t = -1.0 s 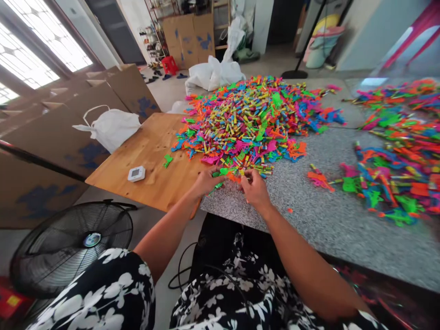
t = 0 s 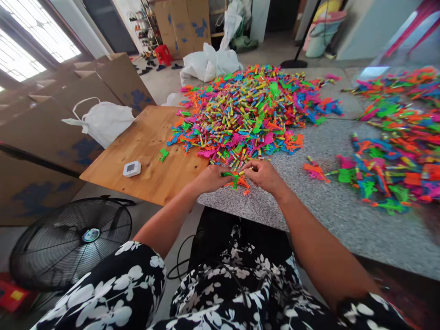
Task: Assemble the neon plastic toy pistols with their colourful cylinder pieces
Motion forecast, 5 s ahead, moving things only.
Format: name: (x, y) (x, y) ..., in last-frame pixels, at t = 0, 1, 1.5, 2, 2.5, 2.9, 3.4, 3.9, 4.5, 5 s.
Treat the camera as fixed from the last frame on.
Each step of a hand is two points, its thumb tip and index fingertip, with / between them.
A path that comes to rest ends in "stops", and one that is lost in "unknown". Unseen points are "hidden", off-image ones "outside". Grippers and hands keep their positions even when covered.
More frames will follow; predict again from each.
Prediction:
green toy pistol: (232, 179) (236, 186) (219, 173) (218, 170) (222, 167) (223, 168) (223, 170) (226, 174) (274, 150) (331, 153)
orange toy pistol: (243, 184) (242, 187) (237, 179) (240, 182) (240, 182) (240, 182) (240, 182) (240, 182) (240, 182) (239, 175)
left hand: (233, 179)/(230, 183) (238, 188)/(236, 185) (221, 170)/(220, 159) (226, 170)/(220, 165) (231, 168)/(230, 165) (233, 169)/(232, 166) (232, 173)/(231, 170) (235, 178)/(234, 178) (242, 178)/(240, 169) (238, 180)/(233, 175)
right hand: (244, 171)/(243, 174) (250, 172)/(254, 176) (243, 181)/(240, 181) (239, 163)/(236, 163) (237, 163)/(239, 162) (238, 164)/(241, 163) (241, 166)/(241, 164) (239, 174)/(238, 172) (282, 157)/(284, 159) (247, 173)/(250, 175)

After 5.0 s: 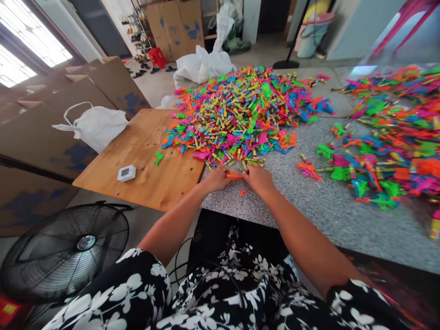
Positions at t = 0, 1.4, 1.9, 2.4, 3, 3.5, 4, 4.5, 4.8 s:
orange toy pistol: (234, 176) (231, 156) (229, 163) (334, 155) stops
pink toy pistol: (201, 155) (201, 155) (201, 155) (200, 155) (198, 155) (226, 167) (231, 175) (232, 182) (235, 185)
blue and orange toy pistol: hidden hidden hidden hidden (202, 163) (222, 188) stops
colourful cylinder piece: hidden hidden hidden hidden (243, 173) (237, 163) (240, 168) (242, 174) (244, 180)
left hand: (234, 180)/(229, 175) (236, 161)/(232, 160) (236, 165)/(236, 166) (203, 157)/(206, 143) (204, 158)/(201, 159) (227, 181)/(221, 177) (231, 186)/(223, 184) (231, 187)/(223, 186) (233, 188)/(226, 189)
right hand: (243, 174)/(246, 175) (243, 167)/(240, 172) (237, 174)/(239, 184) unknown

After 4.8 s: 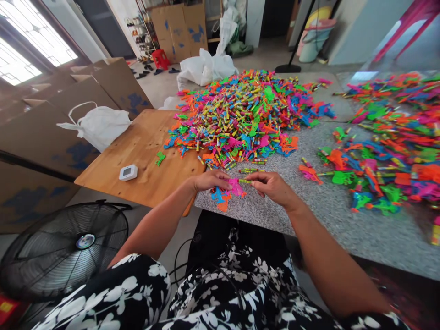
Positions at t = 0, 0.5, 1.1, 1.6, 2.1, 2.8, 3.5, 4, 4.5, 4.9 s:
pink toy pistol: (236, 187) (344, 145) hidden hidden hidden hidden hidden hidden hidden hidden
blue and orange toy pistol: (221, 199) (221, 199) (225, 187) (229, 187) (229, 187) hidden hidden hidden hidden hidden
orange toy pistol: hidden hidden hidden hidden hidden hidden (221, 163) (224, 166) (225, 171) (226, 187)
colourful cylinder piece: hidden (250, 179) (237, 177) (236, 177) (242, 181) hidden hidden hidden hidden hidden
colourful cylinder piece: hidden hidden hidden hidden hidden (260, 172) (238, 164) (241, 167) (240, 171) (240, 183)
left hand: (234, 189)/(227, 191) (230, 187)/(234, 180) (223, 181)/(225, 177) (231, 182)/(233, 180) (231, 182)/(233, 180) unknown
right hand: (251, 183)/(244, 180) (279, 164)/(275, 167) (231, 179)/(233, 182) (236, 178)/(233, 178) (235, 181)/(234, 178) (258, 172)/(260, 174) (238, 163)/(239, 164) (238, 169)/(238, 166) (238, 174)/(237, 171) (239, 186)/(237, 182)

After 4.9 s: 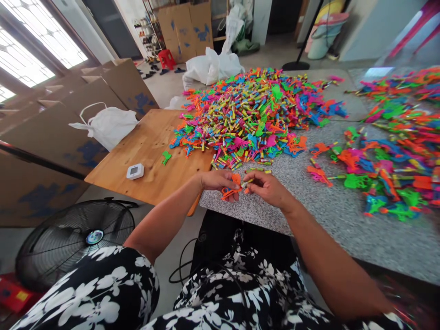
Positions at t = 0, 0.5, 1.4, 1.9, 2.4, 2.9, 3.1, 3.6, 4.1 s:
pink and green toy pistol: hidden hidden (234, 174) (235, 180) (236, 182) (356, 136) hidden hidden hidden
colourful cylinder piece: hidden hidden hidden hidden hidden (259, 176) (257, 175) (250, 168) (251, 169)
left hand: (241, 190)/(238, 193) (238, 165)/(232, 156) (233, 170)/(233, 170) (238, 175)/(235, 180) (239, 178)/(236, 182) (234, 172)/(232, 165) (235, 177)/(231, 169) (242, 166)/(237, 168) (245, 165)/(241, 168)

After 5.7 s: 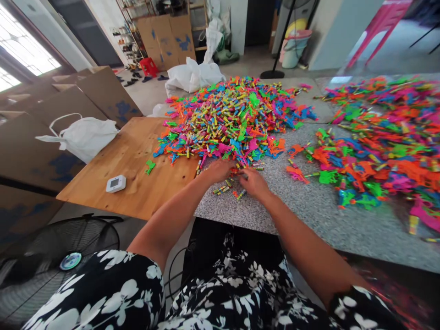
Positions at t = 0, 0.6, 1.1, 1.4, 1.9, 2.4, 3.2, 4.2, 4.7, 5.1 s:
orange toy pistol: hidden (228, 169) (231, 169) (231, 167) (232, 176) (232, 184) (230, 188) hidden hidden hidden
pink toy pistol: hidden hidden hidden hidden hidden hidden hidden hidden (218, 143) (227, 157)
colourful cylinder piece: hidden hidden hidden (236, 174) (248, 170) (240, 176) (240, 180) hidden hidden hidden
colourful cylinder piece: hidden hidden (221, 214) (221, 214) (221, 214) (221, 214) (221, 214) (221, 206) (242, 179) (246, 171)
right hand: (240, 177)/(238, 174) (225, 184)/(225, 184) (225, 187)/(225, 188) (234, 179)/(236, 180) (248, 172)/(249, 170) (243, 177)/(238, 174) (242, 182)/(238, 177) (226, 210)/(223, 209) (240, 187)/(242, 189) (240, 173)/(243, 172)

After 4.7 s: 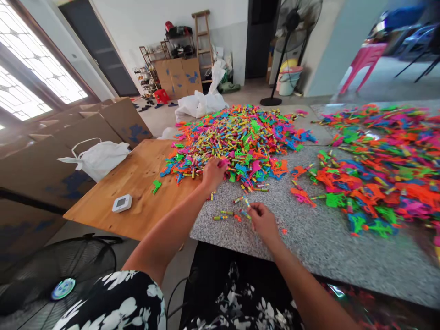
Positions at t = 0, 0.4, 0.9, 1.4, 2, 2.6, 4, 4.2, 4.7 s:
pink toy pistol: (223, 164) (232, 178) (236, 181) (238, 182) (274, 170) (313, 156) stops
blue and green toy pistol: hidden hidden hidden hidden (238, 176) (239, 177) (241, 186) (242, 188) (251, 192)
colourful cylinder piece: (247, 204) (251, 197) (253, 195) (254, 195) hidden hidden hidden hidden hidden
colourful cylinder piece: hidden hidden hidden hidden hidden (253, 190) (251, 192) (251, 198) (261, 198)
left hand: (227, 166)/(225, 168) (235, 181)/(232, 183) (240, 183)/(238, 187) (242, 185)/(240, 187) (231, 182)/(229, 179) (240, 182)/(236, 181) (243, 183)/(238, 182) (245, 187)/(239, 188) (251, 188)/(246, 187)
right hand: (245, 208)/(247, 210) (244, 194)/(248, 194) (247, 192)/(249, 191) (251, 188)/(252, 191) (280, 185)/(277, 183) (249, 192)/(251, 192) (251, 193)/(251, 193) (250, 199)/(251, 200) (262, 198)/(259, 202)

